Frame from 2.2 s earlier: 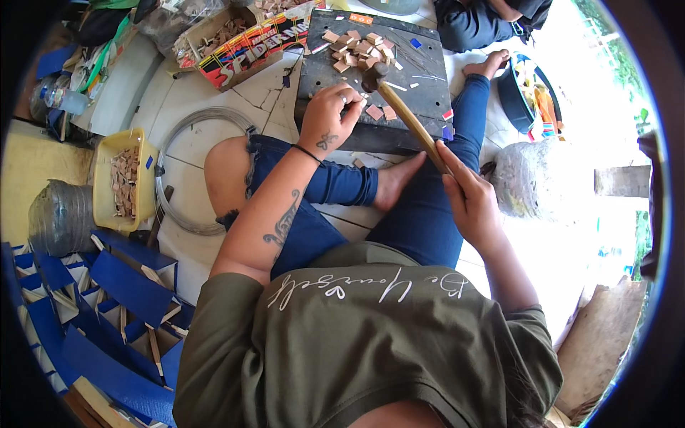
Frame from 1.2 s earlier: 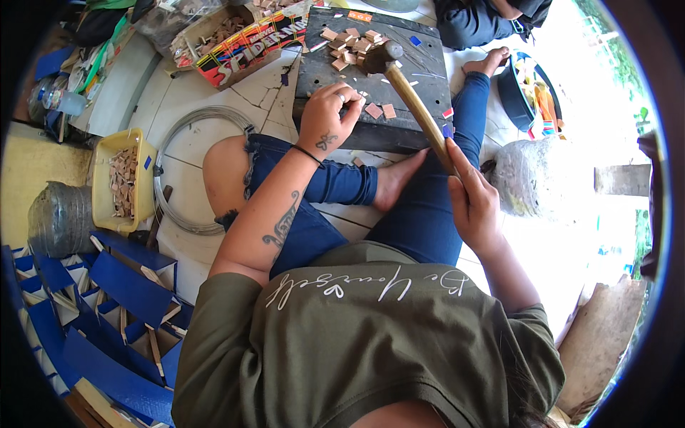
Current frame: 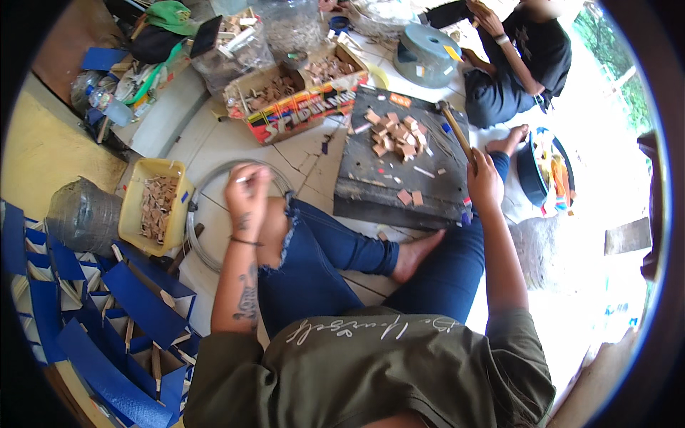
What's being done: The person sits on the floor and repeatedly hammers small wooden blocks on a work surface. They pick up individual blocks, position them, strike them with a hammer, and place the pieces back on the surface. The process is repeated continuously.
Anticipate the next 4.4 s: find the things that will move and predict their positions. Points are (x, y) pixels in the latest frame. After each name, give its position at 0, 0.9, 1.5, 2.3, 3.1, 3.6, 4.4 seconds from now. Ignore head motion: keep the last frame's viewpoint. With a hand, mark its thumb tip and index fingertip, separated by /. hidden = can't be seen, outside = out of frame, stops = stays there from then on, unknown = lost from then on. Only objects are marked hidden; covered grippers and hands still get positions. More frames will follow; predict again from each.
thin metal pin: hidden hidden hidden hidden (415, 189) (400, 189) (398, 186)
left hand: (262, 173)/(261, 171) (168, 187)/(154, 182) (328, 194)/(325, 164) (402, 156)/(408, 138) (390, 195)/(391, 190) (393, 196)/(390, 192) (395, 197)/(392, 189)
right hand: (470, 163)/(474, 148) (466, 159)/(479, 140) (445, 150)/(447, 149) (459, 165)/(456, 155) (421, 186)/(419, 181) (406, 187)/(409, 184) (402, 191)/(408, 190)

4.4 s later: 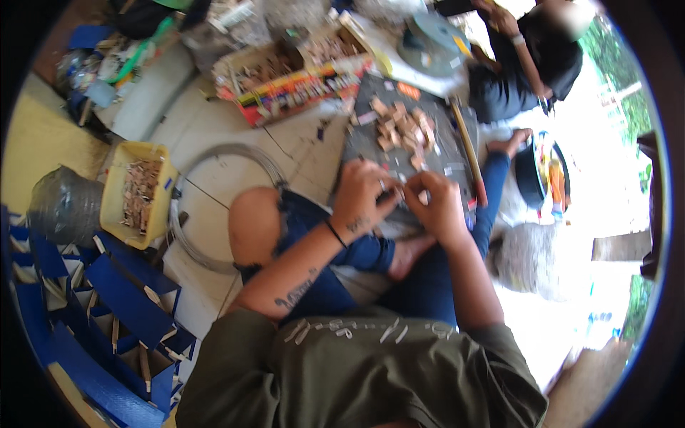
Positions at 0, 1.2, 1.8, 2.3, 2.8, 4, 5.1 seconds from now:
wooden-handled hammer: (469, 148) (469, 148) (469, 148) (469, 148) (469, 148) (482, 145) (454, 212)
left hand: (397, 196)/(395, 187) (422, 206)/(418, 203) (430, 214)/(432, 207) (431, 213)/(433, 204) (426, 211)/(428, 203) (396, 180)/(388, 182) (395, 177)/(390, 179)
right hand: (406, 191)/(413, 190) (229, 13)/outside (222, 11)/(200, 9) (221, 14)/(200, 14) outside (487, 184)/(477, 177) (465, 274)/(472, 242)

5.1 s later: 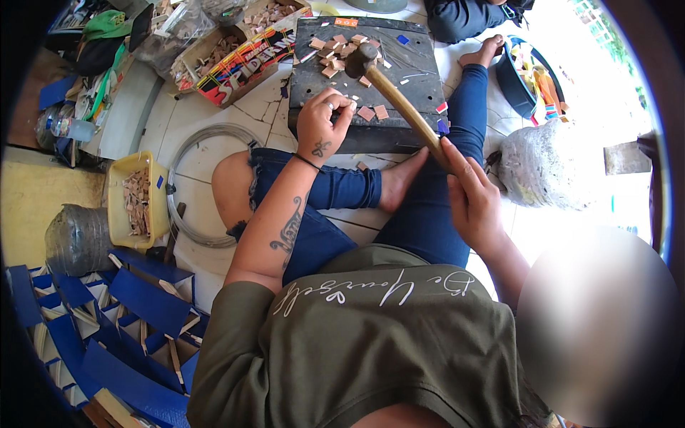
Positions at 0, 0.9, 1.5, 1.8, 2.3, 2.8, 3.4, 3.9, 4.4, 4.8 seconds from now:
wooden-handled hammer: (405, 108) (403, 106) (402, 116) (404, 111) (433, 60) (411, 50) (418, 57) stops
thin metal pin: hidden hidden hidden hidden hidden hidden hidden (395, 60) (378, 84) (356, 107)
left hand: (351, 103)/(347, 105) (352, 104)/(346, 105) (353, 106)/(347, 107) (350, 105)/(345, 107) (354, 108)/(349, 99) (152, 185)/(149, 184) (216, 112)/(208, 102) (369, 85)/(361, 78) (344, 118)/(343, 110) (348, 117)/(344, 113)
right hand: (449, 178)/(441, 138) (452, 170)/(445, 130) (449, 175)/(439, 136) (448, 174)/(440, 136) (458, 99)/(457, 81) (422, 74)/(426, 56) (402, 59)/(405, 60) (403, 57)/(402, 56) (385, 85)/(384, 79) (361, 100)/(364, 95)

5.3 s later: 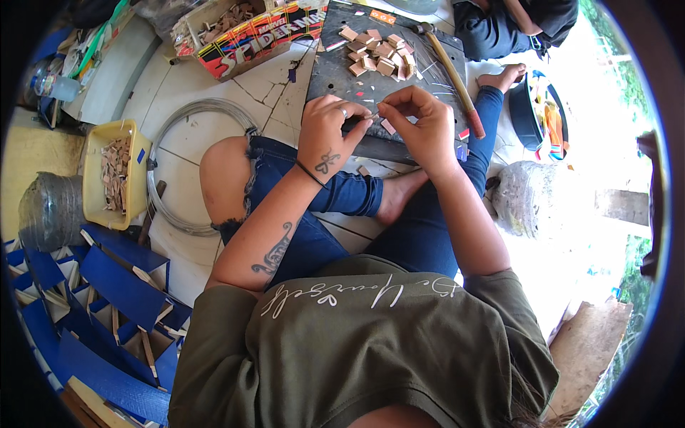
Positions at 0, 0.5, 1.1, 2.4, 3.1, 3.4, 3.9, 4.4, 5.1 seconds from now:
wooden-handled hammer: (454, 75) (454, 75) (454, 75) (435, 128) (431, 131) (436, 124) (425, 145) (434, 130) (443, 116)
right hand: (381, 107)/(386, 104) (380, 109)/(386, 104) (394, 97)/(401, 95) (470, 200)/(467, 160) (467, 199)/(465, 159) (465, 201)/(466, 162) (461, 202)/(459, 165) (466, 201)/(467, 164) (467, 183)/(467, 148)

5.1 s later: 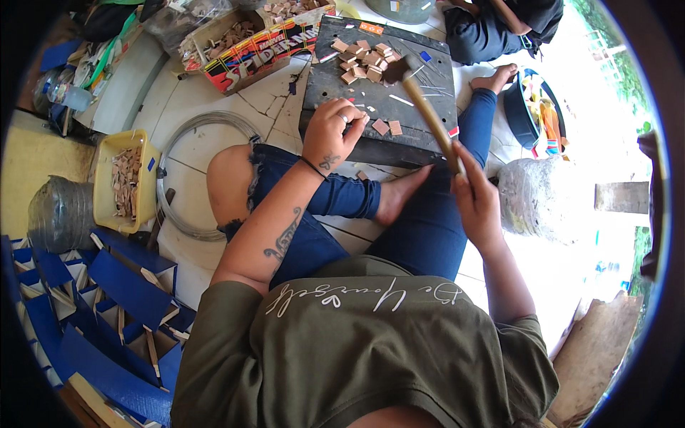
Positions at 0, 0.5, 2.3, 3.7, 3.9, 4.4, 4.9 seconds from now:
wooden-handled hammer: (428, 113) (442, 66) (443, 72) (443, 72) (447, 72) (420, 128) (408, 141)
left hand: (364, 116)/(360, 117) (147, 141)/(146, 141) (359, 126)/(358, 120) (369, 118)/(365, 118) stops
right hand: (458, 177)/(455, 144) (451, 100)/(455, 80) (377, 117)/(379, 114) (434, 93)/(455, 72) (450, 91)/(459, 72) (448, 192)/(449, 152) (438, 199)/(437, 162)

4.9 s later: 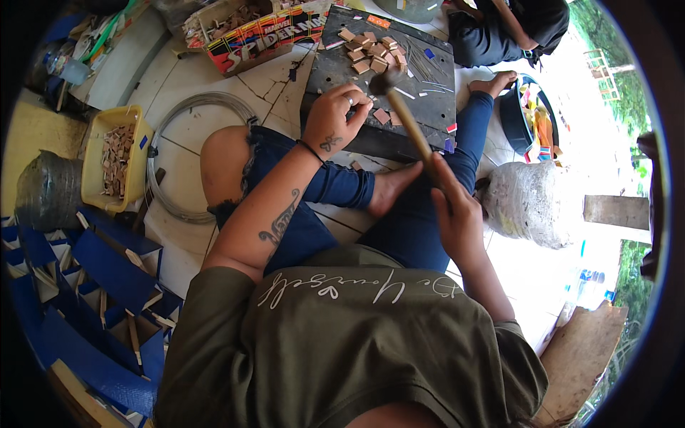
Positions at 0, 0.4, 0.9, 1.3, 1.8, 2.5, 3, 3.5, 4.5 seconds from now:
wooden-handled hammer: (412, 128) (424, 122) (425, 122) (413, 129) (460, 80) (431, 50) stops
small wooden block: (367, 102) (368, 102) (367, 101) (366, 102) (351, 96) hidden hidden hidden hidden
small wooden block: hidden hidden hidden hidden hidden hidden hidden (375, 92) (370, 114)
thin metal pin: hidden hidden hidden hidden hidden hidden hidden (408, 92) (378, 109)
left hand: (368, 105)/(365, 105) (368, 106)/(365, 106) (368, 106)/(365, 107) (367, 105)/(364, 105) (352, 98)/(351, 95) (133, 114)/(118, 109) (379, 70)/(376, 58) (373, 98)/(374, 91) (370, 119)/(368, 113)
right hand: (436, 191)/(437, 153) (442, 192)/(446, 154) (439, 190)/(443, 152) (436, 189)/(437, 151) (468, 119)/(473, 95) (412, 70)/(421, 65) (426, 62)/(429, 64) (412, 94)/(412, 86) (383, 103)/(389, 102)

